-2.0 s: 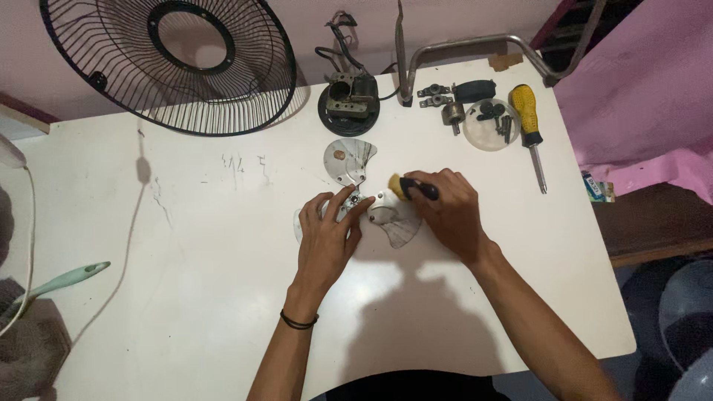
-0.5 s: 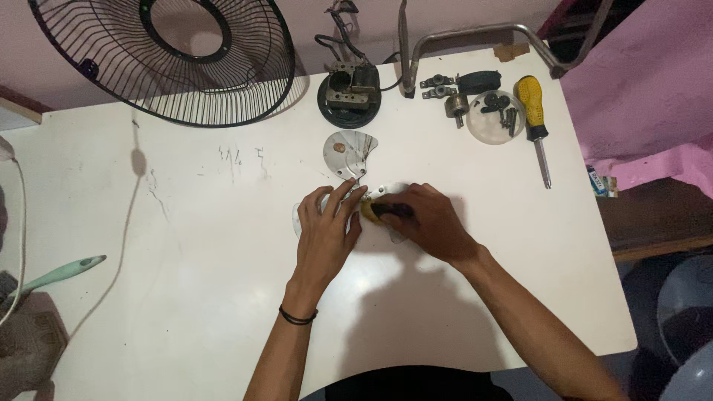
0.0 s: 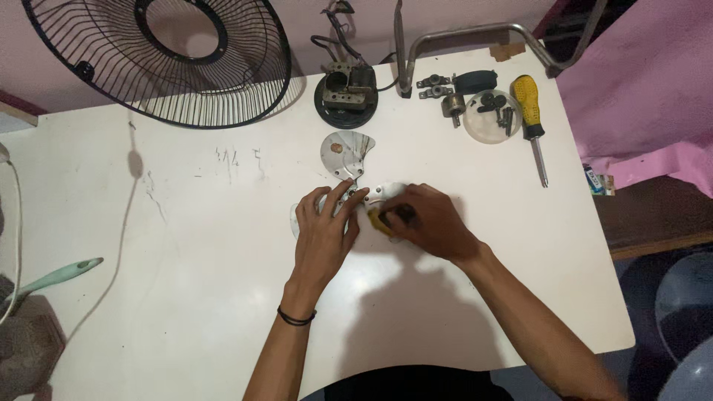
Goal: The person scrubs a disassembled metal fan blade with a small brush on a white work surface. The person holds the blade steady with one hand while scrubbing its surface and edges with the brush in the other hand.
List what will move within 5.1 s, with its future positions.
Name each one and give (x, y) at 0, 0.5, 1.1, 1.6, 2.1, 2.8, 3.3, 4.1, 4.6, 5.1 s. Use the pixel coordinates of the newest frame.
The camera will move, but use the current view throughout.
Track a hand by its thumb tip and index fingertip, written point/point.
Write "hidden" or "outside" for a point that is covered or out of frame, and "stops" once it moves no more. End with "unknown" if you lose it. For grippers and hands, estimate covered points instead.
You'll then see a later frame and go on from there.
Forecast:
small black brush with yellow bristles: (392, 217) (395, 211) (415, 230) (403, 198) (411, 183) (415, 182) (399, 199) (402, 195) (388, 213) (394, 204)
right hand: (388, 217)/(384, 207) (397, 217)/(396, 206) (409, 233)/(410, 223) (405, 207)/(401, 189) (407, 191)/(409, 175) (412, 186)/(413, 174) (400, 209)/(399, 191) (401, 201)/(402, 186) (387, 222)/(382, 209) (389, 210)/(390, 197)

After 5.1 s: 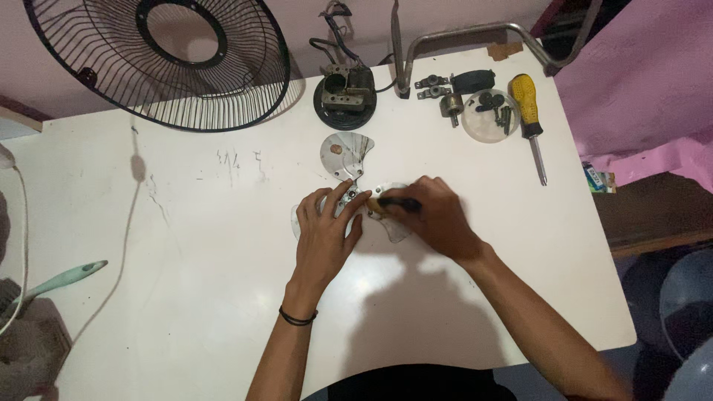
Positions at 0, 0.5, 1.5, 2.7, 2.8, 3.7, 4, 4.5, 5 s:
small black brush with yellow bristles: (392, 204) (410, 194) (421, 185) (395, 194) (396, 193) (401, 188) (395, 200) (386, 202) (390, 191)
left hand: (360, 220)/(367, 194) (358, 219)/(366, 194) (359, 217)/(367, 194) (357, 218)/(357, 184) stops
right hand: (388, 211)/(389, 197) (410, 195)/(411, 188) (418, 182)/(416, 176) (405, 204)/(400, 190) (405, 200)/(400, 186) (413, 186)/(414, 177) (404, 196)/(405, 185) (399, 202)/(396, 188) (403, 198)/(406, 185)

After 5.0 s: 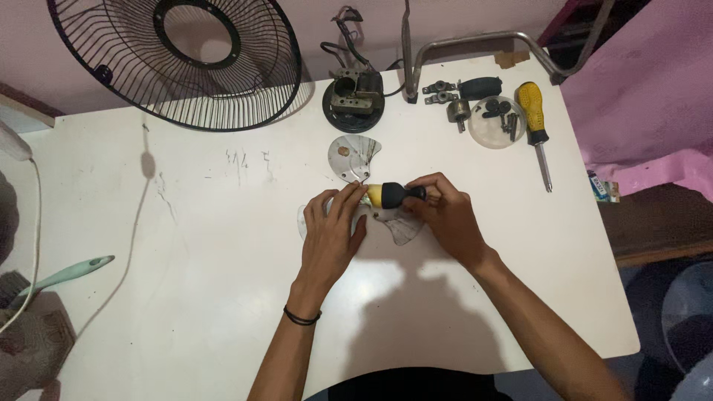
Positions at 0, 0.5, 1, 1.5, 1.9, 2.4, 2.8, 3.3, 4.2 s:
small black brush with yellow bristles: (396, 195) (403, 195) (391, 212) (391, 215) (391, 210) (402, 200) (407, 194) (428, 179) (423, 207)
left hand: (364, 222)/(363, 187) (362, 220)/(365, 187) (364, 223)/(368, 192) (364, 223)/(368, 189) (363, 220)/(369, 191) (363, 220)/(371, 192) (364, 220)/(375, 194) stops
right hand: (409, 202)/(412, 189) (416, 197)/(420, 184) (400, 216)/(395, 203) (401, 216)/(398, 205) (402, 212)/(402, 202) (411, 203)/(413, 192) (417, 195)/(419, 186) (438, 175)/(440, 170) (430, 202)/(427, 193)

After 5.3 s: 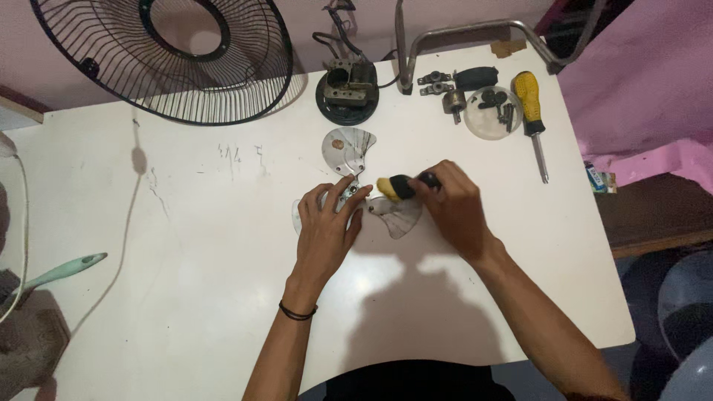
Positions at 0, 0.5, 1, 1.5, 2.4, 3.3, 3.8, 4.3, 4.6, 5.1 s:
small black brush with yellow bristles: (405, 186) (397, 196) (397, 186) (387, 199) (389, 201) (385, 206) (385, 208) (409, 229) (411, 185) (405, 189)
right hand: (413, 184)/(426, 182) (400, 191)/(412, 191) (408, 197)/(409, 183) (402, 207)/(401, 192) (399, 214)/(394, 198) (391, 224)/(386, 209) (392, 225)/(389, 210) (410, 227)/(413, 216) (419, 187)/(421, 178) (412, 186)/(413, 180)

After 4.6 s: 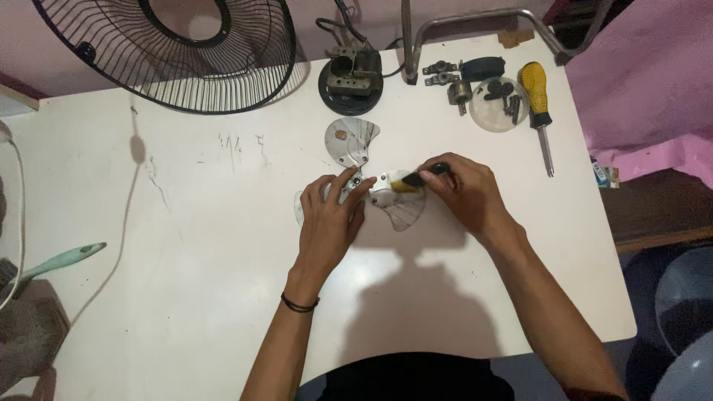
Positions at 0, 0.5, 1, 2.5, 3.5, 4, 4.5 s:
small black brush with yellow bristles: (417, 178) (411, 181) (391, 198) (417, 189) (433, 173) (425, 191) (400, 198)
right hand: (425, 180)/(426, 171) (418, 178)/(419, 173) (399, 199)/(404, 192) (422, 184)/(421, 177) (438, 168)/(443, 168) (425, 184)/(431, 178) (408, 199)/(415, 188)

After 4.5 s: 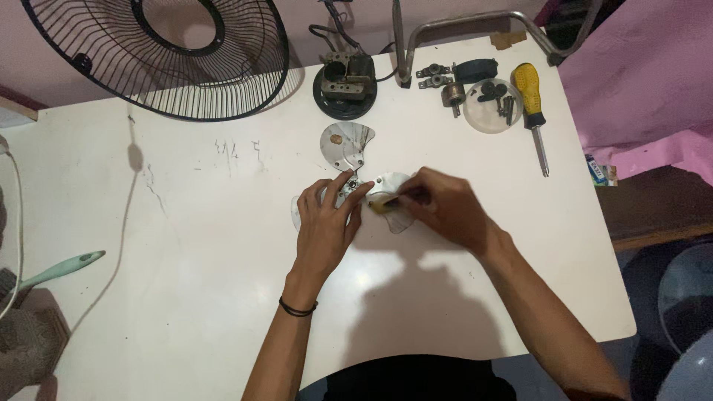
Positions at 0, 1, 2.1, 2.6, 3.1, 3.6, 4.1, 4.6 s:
small black brush with yellow bristles: (396, 200) (416, 180) (379, 200) (394, 174) (417, 179) (392, 204) (386, 198) (408, 177)
left hand: (359, 211)/(371, 185) (359, 212)/(370, 186) (360, 216)/(358, 177) (362, 213)/(361, 178) (362, 213)/(369, 187) (363, 214)/(363, 178) (362, 212)/(366, 180) (362, 213)/(370, 185)
right hand: (404, 201)/(411, 190) (420, 178)/(425, 173) (383, 200)/(391, 192) (396, 169)/(403, 167) (422, 174)/(430, 170) (396, 203)/(403, 196) (394, 196)/(399, 188) (413, 172)/(419, 166)

